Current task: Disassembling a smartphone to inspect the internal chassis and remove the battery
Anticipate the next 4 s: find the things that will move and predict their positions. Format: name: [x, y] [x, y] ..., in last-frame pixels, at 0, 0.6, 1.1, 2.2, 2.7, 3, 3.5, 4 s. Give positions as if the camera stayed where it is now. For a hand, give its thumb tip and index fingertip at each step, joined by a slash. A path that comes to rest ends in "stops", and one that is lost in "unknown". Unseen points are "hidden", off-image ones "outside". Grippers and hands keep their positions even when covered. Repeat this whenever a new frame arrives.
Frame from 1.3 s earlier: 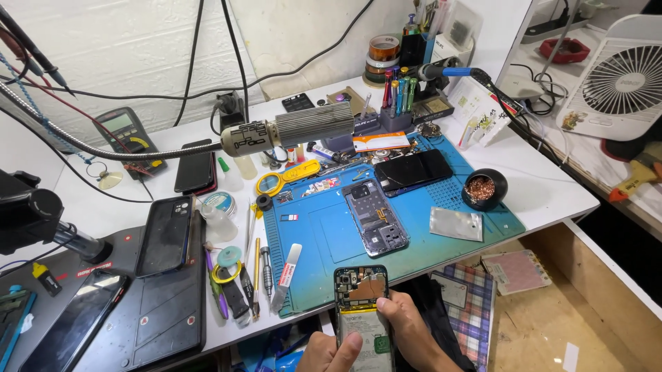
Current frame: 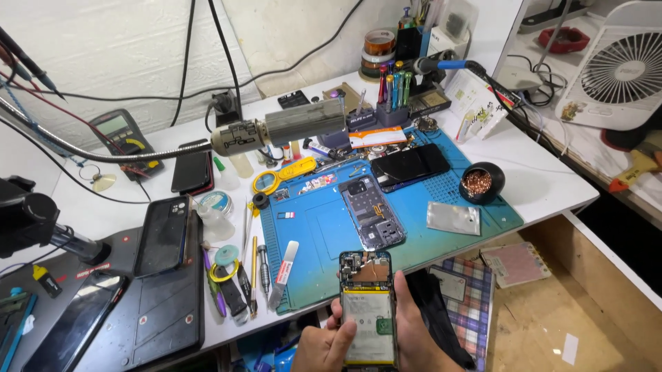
opened smartphone with exposed battery: [368, 309] [372, 313] [367, 315] [360, 322] [359, 327] stops
left hand: [355, 321]/[351, 359] [356, 327]/[343, 361] [353, 325]/[345, 318] [338, 353]/outside [362, 336]/[361, 312] [353, 351]/outside [352, 347]/outside [357, 348]/outside
right hand: [396, 272]/[336, 286] [396, 269]/[343, 307] [392, 275]/[336, 310] [379, 279]/[327, 321] [380, 281]/[326, 326] [378, 281]/[326, 327] [370, 284]/[322, 332] [372, 286]/[325, 329]

